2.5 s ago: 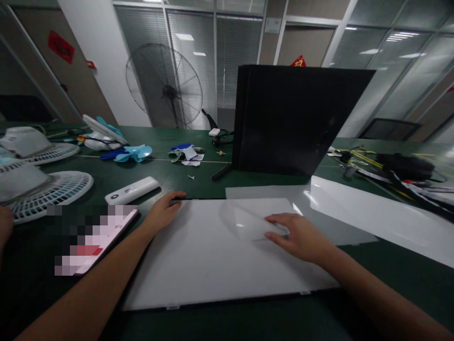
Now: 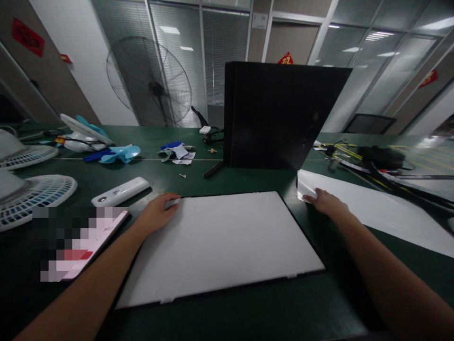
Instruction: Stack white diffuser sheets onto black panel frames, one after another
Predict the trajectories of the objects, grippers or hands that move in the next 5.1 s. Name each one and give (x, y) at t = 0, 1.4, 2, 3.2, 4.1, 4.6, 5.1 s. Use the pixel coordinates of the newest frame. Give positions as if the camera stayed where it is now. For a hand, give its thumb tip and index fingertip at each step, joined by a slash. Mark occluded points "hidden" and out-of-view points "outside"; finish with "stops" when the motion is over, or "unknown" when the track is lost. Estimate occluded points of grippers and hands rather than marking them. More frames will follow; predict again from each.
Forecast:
black panel frame: (223, 244) (223, 244) (223, 244) (223, 244) (224, 234) (231, 228) (235, 218)
opaque white sheet: (372, 208) (234, 223) (220, 232) (223, 231) (182, 228) (194, 219) (222, 212)
left hand: (179, 204)/(181, 199) (164, 196)/(171, 191) (165, 195)/(170, 191) (176, 204)/(181, 197) (159, 198)/(152, 209) (167, 201)/(156, 214) unknown
right hand: (304, 194)/(315, 194) (260, 232)/(255, 220) (253, 254)/(243, 231) (249, 296)/(224, 268) (257, 302)/(236, 293) (269, 287)/(244, 275) (257, 254)/(242, 248)

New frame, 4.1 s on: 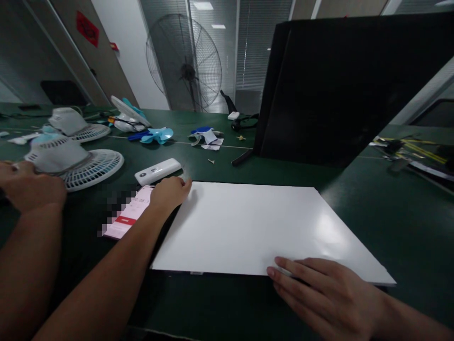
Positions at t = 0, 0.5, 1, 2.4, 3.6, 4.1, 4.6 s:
black panel frame: (259, 227) (267, 222) (273, 212) hidden hidden hidden hidden
opaque white sheet: (259, 225) (267, 219) (274, 210) hidden hidden hidden outside
right hand: (303, 314)/(275, 295) (321, 302)/(289, 280) (302, 258)/(282, 248) unknown

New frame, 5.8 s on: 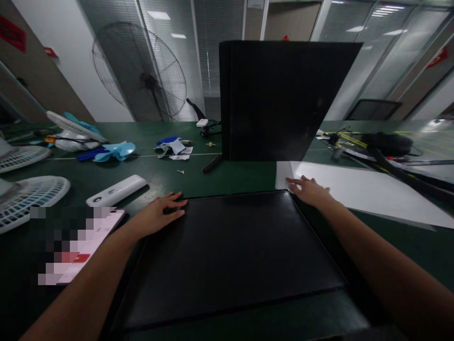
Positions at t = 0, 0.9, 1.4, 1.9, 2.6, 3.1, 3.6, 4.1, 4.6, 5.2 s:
black panel frame: (231, 252) (228, 256) (228, 256) (228, 256) (228, 256) (228, 256) (225, 248) (220, 238) stops
opaque white sheet: (369, 192) (379, 196) (382, 196) (362, 205) (237, 241) (225, 252) (225, 247) (220, 237) stops
translucent diffuser sheet: (369, 218) (369, 218) (369, 218) (369, 218) (369, 218) (369, 218) (369, 218) (369, 218) (369, 218) (374, 194)
left hand: (184, 212)/(187, 202) (182, 206)/(181, 211) (189, 221)/(194, 202) (193, 218)/(195, 201) (189, 211)/(184, 192) (187, 210)/(185, 199) (181, 207)/(182, 197) (178, 203)/(175, 194) (180, 206)/(178, 193) (180, 206)/(179, 193)
right hand: (289, 183)/(287, 179) (301, 185)/(306, 180) (308, 186)/(322, 184) (287, 196)/(296, 189) (268, 219)/(264, 207) (282, 338)/(230, 263) (268, 317)/(230, 260) (255, 271)/(235, 233) (278, 199)/(282, 185) (300, 194)/(307, 191)

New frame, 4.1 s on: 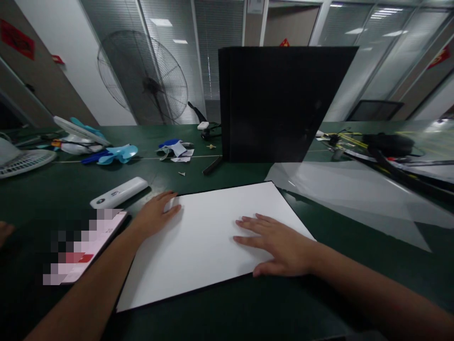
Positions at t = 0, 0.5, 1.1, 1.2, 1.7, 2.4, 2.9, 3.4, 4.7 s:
black panel frame: (220, 239) (220, 239) (221, 241) (221, 241) (221, 242) (218, 225) (218, 219) stops
opaque white sheet: (220, 238) (220, 238) (221, 240) (221, 240) (222, 241) (217, 223) (213, 219) stops
translucent diffuser sheet: (344, 194) (344, 194) (371, 194) (364, 195) (364, 195) (364, 195) (364, 195) (355, 191) (283, 206)
left hand: (180, 205)/(176, 195) (181, 207)/(179, 194) (182, 208)/(180, 195) (182, 208)/(181, 195) (183, 214)/(177, 196) (171, 201)/(161, 199) (184, 210)/(182, 195) (183, 211)/(181, 195) (183, 208)/(178, 193)
right hand: (255, 271)/(235, 233) (278, 200)/(282, 186) (299, 195)/(307, 192) (305, 191)/(311, 188) (286, 221)/(276, 195) (266, 259)/(244, 221) unknown

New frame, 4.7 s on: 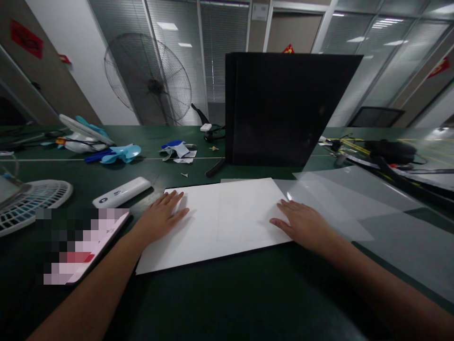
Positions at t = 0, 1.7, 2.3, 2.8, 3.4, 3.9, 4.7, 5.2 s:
translucent diffuser sheet: (291, 211) (218, 223) (218, 223) (218, 223) (218, 223) hidden hidden hidden
translucent diffuser sheet: (358, 192) (352, 201) (336, 196) (328, 198) (292, 207) (251, 221) (223, 219) (222, 220)
translucent diffuser sheet: (408, 242) (408, 242) (408, 242) (408, 242) (408, 242) (408, 242) (408, 242) (389, 226)
left hand: (187, 209)/(181, 194) (181, 205)/(177, 195) (183, 206)/(177, 195) (183, 207)/(177, 195) (183, 207)/(177, 195) (187, 209)/(175, 193) (178, 202)/(171, 195) (180, 202)/(171, 196)
right hand: (269, 220)/(273, 205) (313, 200)/(322, 190) (294, 197)/(291, 191) (278, 212)/(276, 199) (279, 208)/(278, 201) (270, 215)/(269, 198) (261, 235)/(251, 217) (307, 197)/(321, 192)

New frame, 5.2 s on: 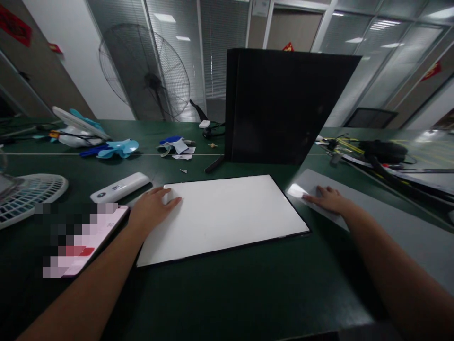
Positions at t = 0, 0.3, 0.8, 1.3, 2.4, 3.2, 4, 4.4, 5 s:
black panel frame: (221, 217) (221, 217) (221, 217) (221, 217) (221, 217) (222, 214) (223, 213) (247, 209) (265, 201)
translucent diffuser sheet: (379, 221) (384, 220) (282, 215) (265, 210) (221, 214) (222, 213) (222, 213) (247, 208) (262, 200)
left hand: (179, 197)/(170, 192) (179, 197)/(171, 191) (177, 194)/(172, 191) (176, 195)/(171, 189) (165, 200)/(168, 190) (181, 202)/(168, 190) (179, 202)/(167, 189) (196, 249)/(207, 211) (192, 225)/(213, 213)
right hand: (304, 194)/(317, 189) (313, 187)/(326, 186) (252, 233)/(247, 205) (275, 208)/(270, 200) (267, 210)/(263, 200) (289, 190)/(285, 181) (289, 191)/(286, 183) (309, 188)/(306, 180) (331, 187)/(329, 182)

